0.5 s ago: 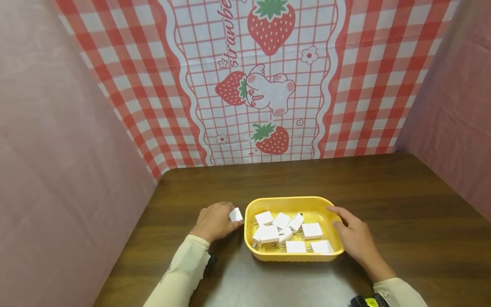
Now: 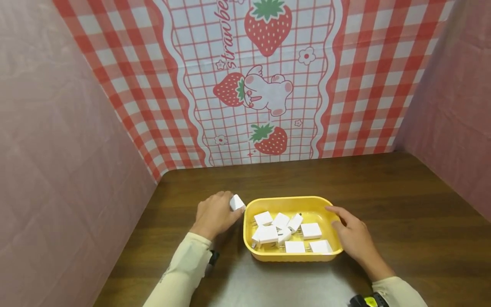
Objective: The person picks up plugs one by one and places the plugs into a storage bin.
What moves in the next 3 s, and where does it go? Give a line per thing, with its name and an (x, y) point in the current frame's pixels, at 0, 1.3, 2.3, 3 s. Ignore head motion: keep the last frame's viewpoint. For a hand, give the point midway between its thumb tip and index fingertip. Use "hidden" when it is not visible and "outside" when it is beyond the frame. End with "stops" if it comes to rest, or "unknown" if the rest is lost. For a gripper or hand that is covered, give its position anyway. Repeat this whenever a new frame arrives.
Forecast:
white plug: (237, 203) (289, 217) stops
left hand: (244, 204) (295, 211) (261, 203) (242, 196)
right hand: (333, 212) (334, 211) (339, 211) (341, 205)

